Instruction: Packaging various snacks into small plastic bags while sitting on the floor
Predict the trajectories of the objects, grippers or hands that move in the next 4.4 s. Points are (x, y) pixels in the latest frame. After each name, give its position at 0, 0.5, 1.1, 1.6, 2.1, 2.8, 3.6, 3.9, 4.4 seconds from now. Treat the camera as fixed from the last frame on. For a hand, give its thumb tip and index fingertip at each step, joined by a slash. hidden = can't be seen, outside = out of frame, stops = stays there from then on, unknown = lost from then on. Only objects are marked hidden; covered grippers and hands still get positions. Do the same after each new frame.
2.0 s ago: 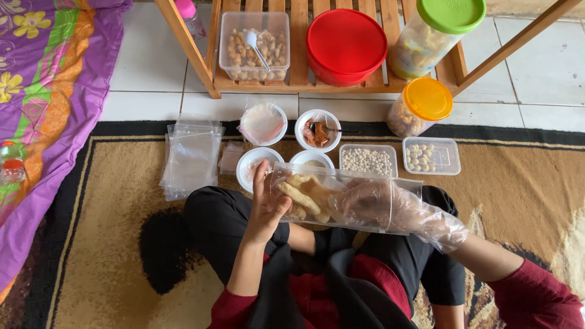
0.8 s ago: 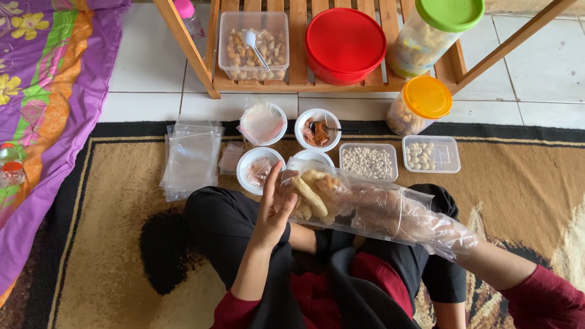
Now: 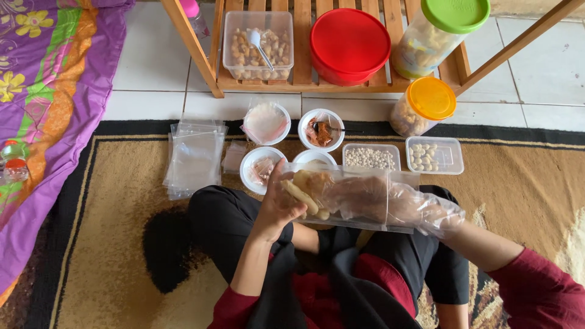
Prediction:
clear zip bag of snacks: (338, 196) (296, 175) (244, 158) (250, 151) (268, 175) (302, 189) (313, 193) (313, 194) (288, 189)
small packet of white puffs: (262, 170) (262, 170) (262, 170) (289, 167) (325, 164) (329, 196) (309, 200) (302, 198) (286, 186)
left hand: (304, 207)/(276, 161) (266, 185)/(253, 167) (220, 174)/(220, 166) (226, 173)/(219, 161) (238, 188)/(224, 161) (268, 186)/(261, 155) (267, 195)/(282, 162) (288, 190)/(289, 176) (279, 184)/(268, 168)
right hand: (351, 210)/(335, 200) (295, 176)/(284, 178) (270, 167)/(267, 158) (272, 161)/(273, 148) (312, 166)/(313, 159) (329, 206)/(324, 200) (319, 215)/(315, 215) (306, 208)/(310, 219) (316, 200)/(320, 206)

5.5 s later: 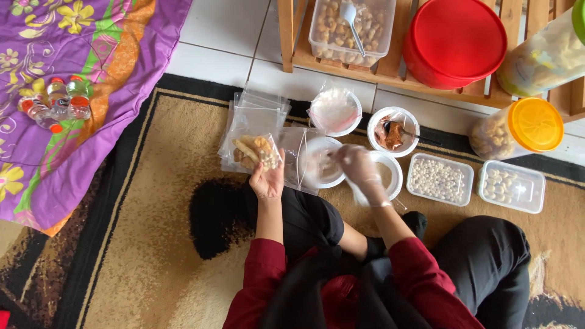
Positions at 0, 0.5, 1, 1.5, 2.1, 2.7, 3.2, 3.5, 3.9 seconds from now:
clear zip bag of snacks: (272, 157) (291, 160) (361, 172) (409, 201) (385, 202) (385, 200) (367, 188) (318, 165) (267, 160)
small packet of white puffs: (271, 159) (290, 161) (355, 170) (394, 191) (379, 193) (398, 201) (383, 188) hidden hidden
red chili powder sachet: (327, 163) (381, 175) (443, 195) (420, 227) (410, 224) (379, 209) (366, 198) (311, 168) (271, 165)
left hand: (261, 162)/(249, 146) (279, 158)/(265, 137) (345, 170)/(337, 142) (381, 194)/(371, 162) (355, 198)/(352, 172) (372, 208)/(372, 211) (379, 211)/(357, 180) (323, 170)/(306, 154) (270, 160)/(258, 149)
right hand: (340, 157)/(342, 155) (389, 180)/(392, 176) (453, 207)/(457, 210) (433, 244)/(434, 245) (432, 239)/(429, 241) (411, 215)/(402, 212) (403, 203)/(392, 200) (386, 196)/(373, 202) (335, 164)/(343, 155)

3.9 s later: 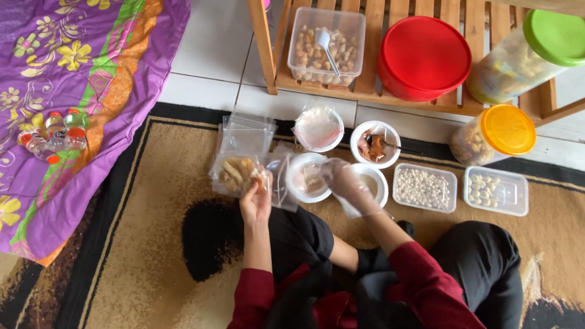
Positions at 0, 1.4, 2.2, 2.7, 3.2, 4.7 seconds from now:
clear zip bag of snacks: (254, 177) (294, 182) (343, 202) (341, 207) (333, 206) (349, 210)
red chili powder sachet: (260, 183) (297, 188) (345, 208) (339, 215) (336, 214) (357, 228)
pale seasoning sachet: (315, 176) (367, 203) (377, 213) (367, 210) (352, 207) (369, 208)
left hand: (256, 177)/(245, 168) (296, 188)/(285, 168) (349, 217)/(329, 186) (313, 211)/(321, 190) (326, 219)/(322, 201) (351, 227)/(351, 204)
right hand: (322, 178)/(329, 170) (374, 200)/(374, 192) (389, 216)/(386, 208) (370, 225)/(369, 217) (371, 221)/(357, 217) (389, 210)/(378, 209)

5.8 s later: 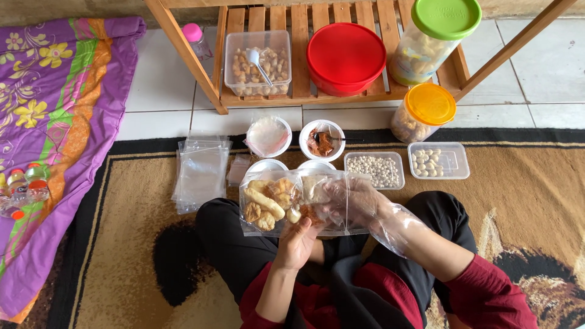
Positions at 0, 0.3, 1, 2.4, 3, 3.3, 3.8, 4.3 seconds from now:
clear zip bag of snacks: (300, 202) (303, 200) (323, 174) (316, 158) (308, 157) (337, 184) (348, 199) (348, 197)
red chili powder sachet: (310, 214) (313, 213) (326, 192) (339, 161) (330, 160) (353, 188) hidden hidden
pale seasoning sachet: (315, 188) (317, 187) (324, 166) (306, 175) (299, 176) hidden hidden hidden
left hand: (310, 221)/(308, 199) (303, 217)/(306, 200) (319, 197)/(328, 183) (279, 154)/(284, 153) (274, 159)/(274, 151) (320, 178)/(322, 173) (325, 194)/(324, 194) (332, 195)/(329, 198)
right hand: (325, 185)/(325, 191) (329, 182)/(325, 186) (338, 198)/(368, 154) (339, 197)/(339, 165) (349, 212)/(352, 177) (394, 179)/(392, 152) (381, 176)/(386, 185) (387, 179)/(389, 188)

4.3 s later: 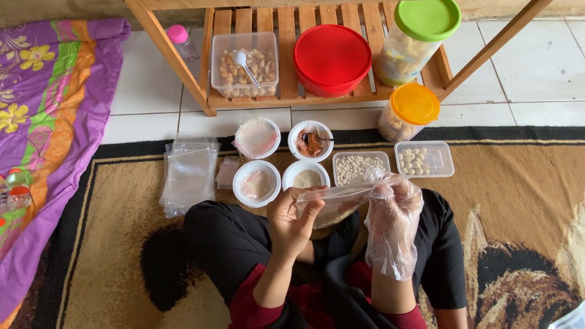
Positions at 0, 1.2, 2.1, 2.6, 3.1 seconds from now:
clear zip bag of snacks: (338, 199) (344, 207) (347, 215) (344, 212) (340, 203)
left hand: (323, 198)/(320, 200) (341, 204)/(329, 202) (347, 213)/(339, 199) (341, 211)/(336, 205) (321, 199)/(322, 201)
right hand: (376, 181)/(378, 189) (360, 203)/(363, 209) (348, 202)/(356, 190) (339, 204)/(364, 172) (350, 207)/(385, 169)

